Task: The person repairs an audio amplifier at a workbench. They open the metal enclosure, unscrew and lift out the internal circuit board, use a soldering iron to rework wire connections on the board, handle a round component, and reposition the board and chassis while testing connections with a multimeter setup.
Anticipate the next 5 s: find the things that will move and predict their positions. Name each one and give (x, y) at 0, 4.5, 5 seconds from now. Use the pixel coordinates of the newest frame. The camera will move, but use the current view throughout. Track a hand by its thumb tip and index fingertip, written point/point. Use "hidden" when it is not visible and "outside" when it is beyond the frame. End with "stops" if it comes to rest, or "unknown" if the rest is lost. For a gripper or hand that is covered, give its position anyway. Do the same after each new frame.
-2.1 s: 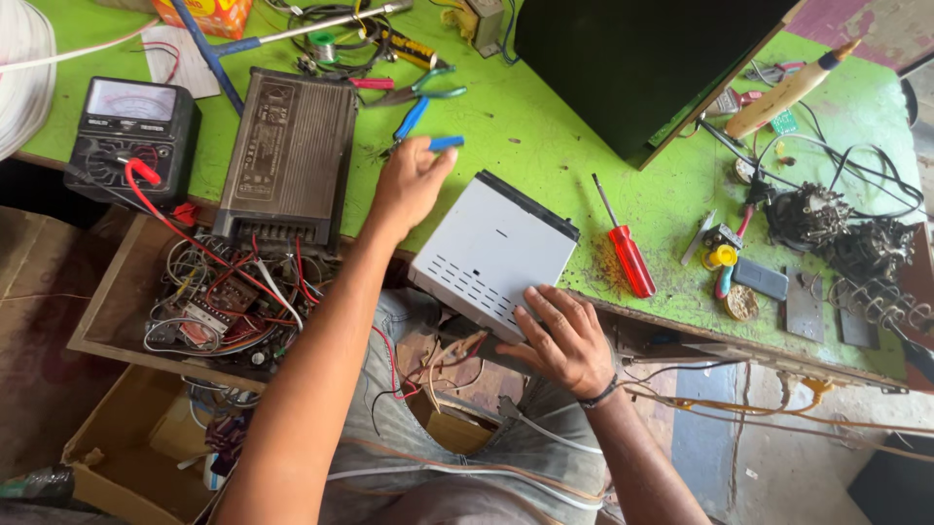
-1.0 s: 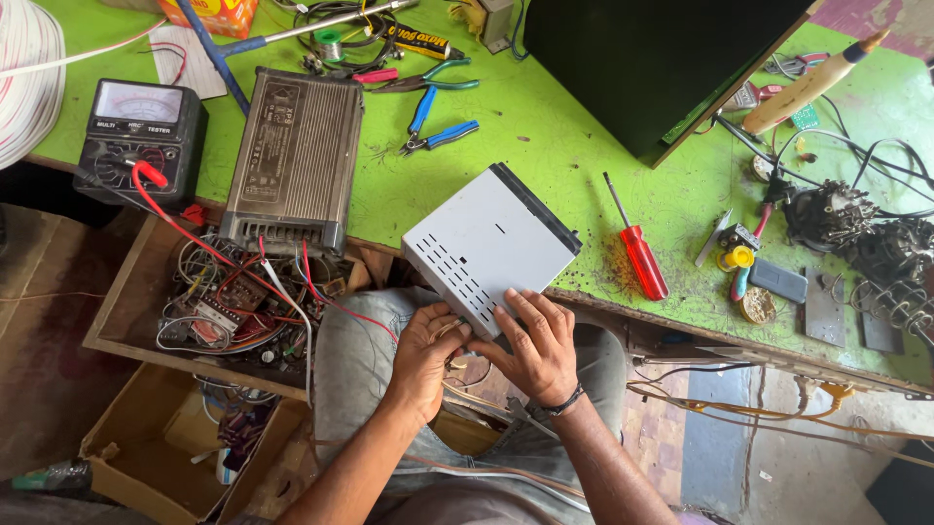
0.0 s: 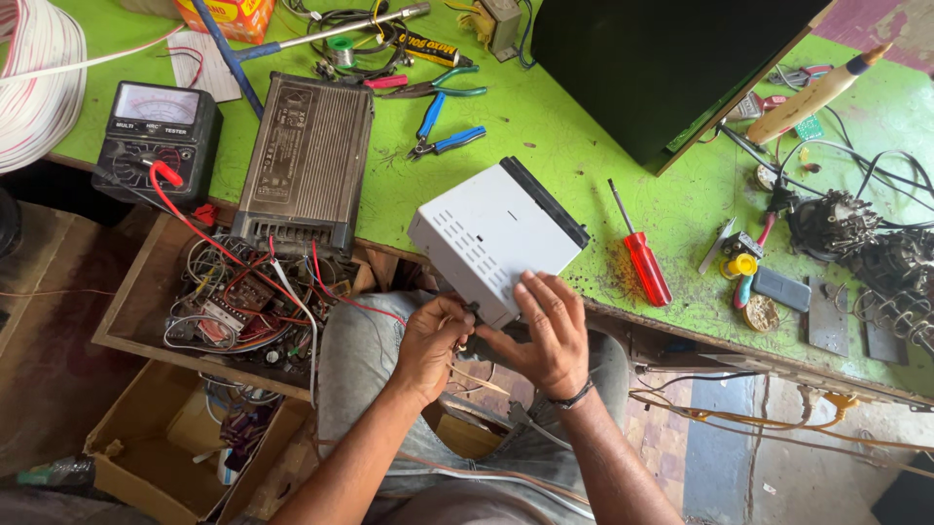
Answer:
grey vented metal cover: (495, 241) (314, 137) (314, 137)
amplifier chassis with black faceplate: (541, 206) (517, 226) (517, 226)
left hand: (470, 326)/(460, 323) (425, 352)/(404, 261) (384, 464)/(365, 412)

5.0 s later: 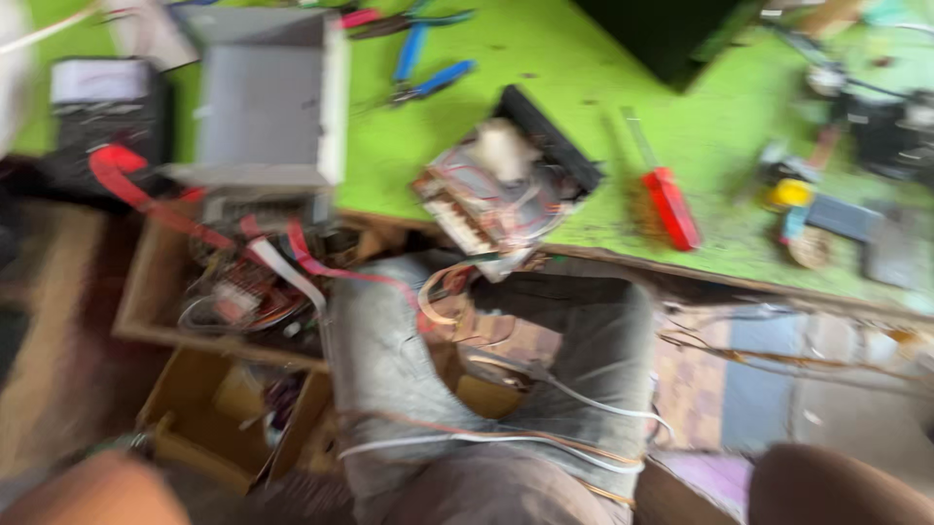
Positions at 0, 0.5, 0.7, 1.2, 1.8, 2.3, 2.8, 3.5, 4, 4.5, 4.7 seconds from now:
amplifier chassis with black faceplate: (506, 182) (506, 182) (506, 182) (507, 175) (510, 172) (512, 175) (512, 180) (517, 186) (546, 214) (575, 223) (573, 223)
left hand: outside/(224, 479) (331, 482)/(315, 474) (410, 361)/(408, 349) (441, 243)/(431, 234) (507, 259)/(477, 234) (484, 260)/(471, 247) (490, 267)/(468, 249) (433, 191)/(425, 171) (477, 278)/(467, 233) (523, 311)/(518, 265) (522, 308)/(519, 266)

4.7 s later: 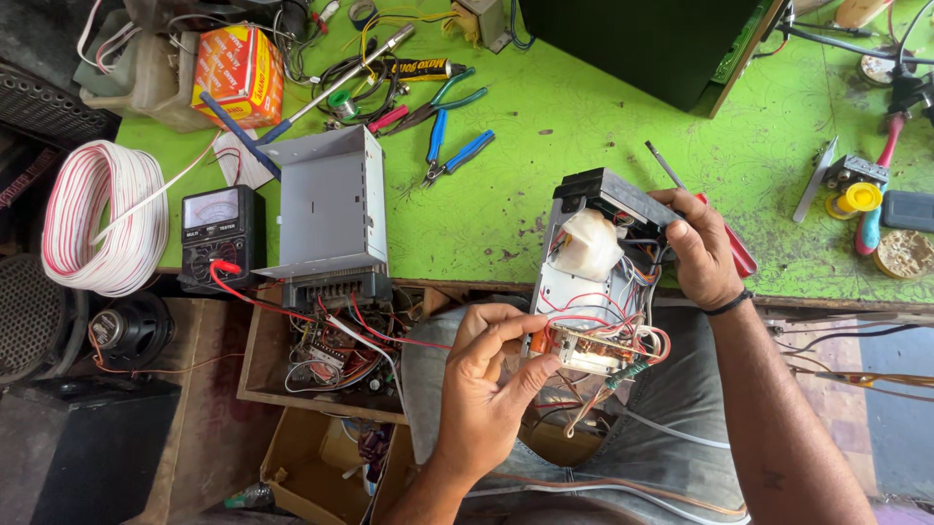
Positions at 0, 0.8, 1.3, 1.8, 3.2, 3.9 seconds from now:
amplifier chassis with black faceplate: (603, 268) (589, 263) (591, 272) (587, 287) (581, 290) (569, 259)
left hand: (557, 361)/(548, 319) (505, 311)/(501, 292) (496, 324)/(493, 300) (502, 333)/(494, 312) (494, 354)/(502, 351) (498, 309)/(507, 314)
right hand: (672, 230)/(648, 204) (637, 263)/(659, 208) (637, 295)/(664, 225) (626, 319)/(654, 239) (673, 244)/(665, 219) (646, 229)/(659, 200)

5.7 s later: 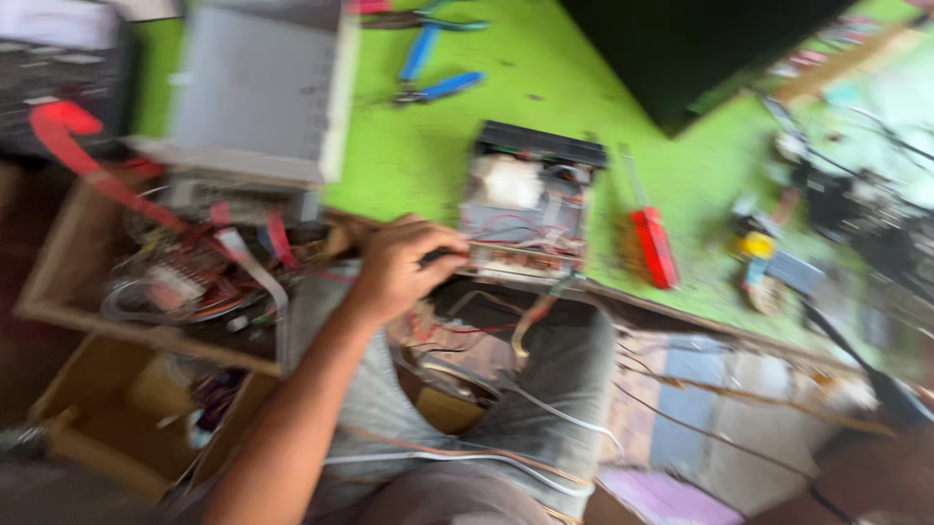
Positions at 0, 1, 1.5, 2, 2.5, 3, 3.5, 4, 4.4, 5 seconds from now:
amplifier chassis with black faceplate: (528, 204) (529, 201) (523, 193) (522, 193) (519, 190) stops
blue-handled soldering iron: hidden (596, 367) (575, 341) (565, 277) (584, 232) (585, 247) (562, 224) (558, 236) (575, 238) (595, 256)
left hand: (463, 262)/(458, 246) (464, 257)/(461, 244) (466, 256)/(460, 241) (466, 254)/(462, 241) (465, 250)/(463, 238) (465, 246)/(462, 237) stops

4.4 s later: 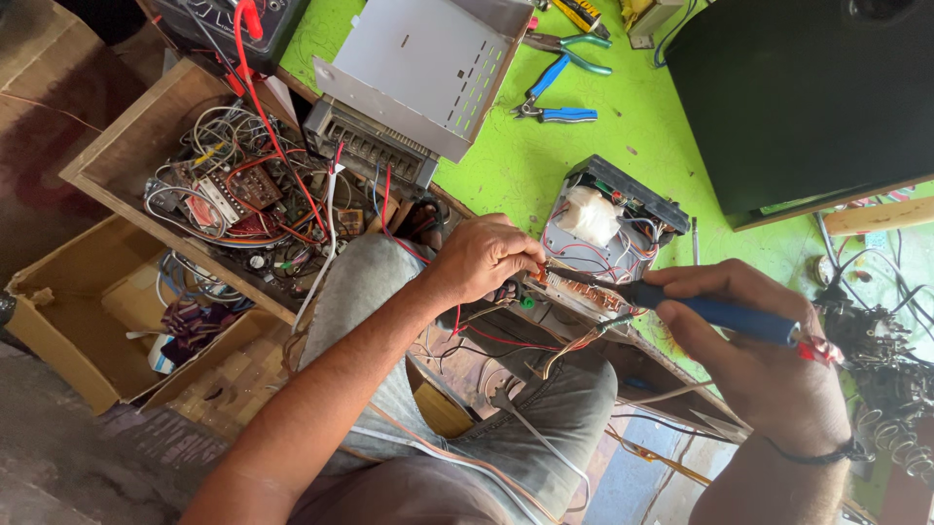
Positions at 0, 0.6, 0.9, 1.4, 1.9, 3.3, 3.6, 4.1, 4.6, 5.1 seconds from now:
blue-handled soldering iron: (677, 303) (684, 324) (681, 328) (645, 377) (644, 379) (640, 373) (641, 360) (636, 362) (635, 370) (634, 376)
right hand: (664, 309)/(669, 292) (673, 324)/(676, 309) (673, 331)/(681, 316) (654, 387)/(663, 378) (638, 389)/(650, 385) (662, 387)/(662, 375) (680, 368)/(662, 371) (674, 377)/(661, 370) (677, 383)/(665, 376) (672, 393)/(662, 384)

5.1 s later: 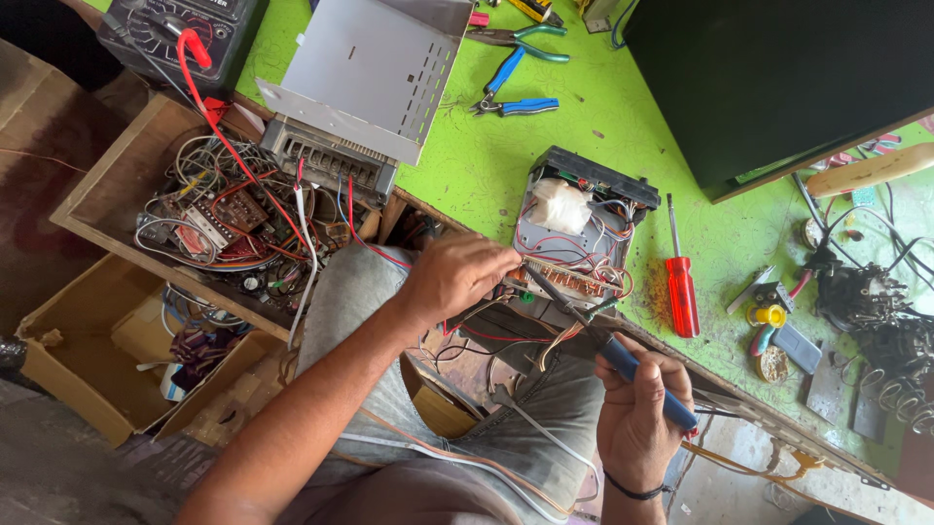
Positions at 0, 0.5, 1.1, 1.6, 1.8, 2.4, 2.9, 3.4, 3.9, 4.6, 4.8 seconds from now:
blue-handled wire cutters: (508, 93) (508, 93) (508, 93) (508, 93) (508, 93) (508, 93) (515, 99) (637, 343) (528, 386) (502, 328) (504, 324)
amplifier chassis with black faceplate: (579, 225) (579, 226) (578, 224) (581, 232) (577, 242) (577, 245) (592, 243) (592, 243) (592, 243) (581, 243) (580, 243)
blue-handled soldering iron: (616, 356) (615, 360) (612, 361) (602, 364) (617, 385) outside hidden hidden hidden hidden hidden
left hand: (511, 270)/(516, 259) (507, 270)/(508, 259) (506, 269)/(511, 255) (503, 274)/(507, 259) (500, 272)/(505, 261) (504, 274)/(500, 266) (514, 128)/(505, 107) (598, 324)/(614, 292) (525, 344)/(532, 286) (502, 274)/(507, 264) (501, 273)/(506, 264)
right hand: (654, 368)/(645, 360) (654, 376)/(645, 366) (636, 378)/(634, 366) (623, 384)/(620, 371) (651, 404)/(639, 390) outside (834, 486)/(831, 483) (638, 466)/(736, 433) (497, 410)/(506, 365) (491, 342)/(473, 320) (495, 340)/(476, 316)

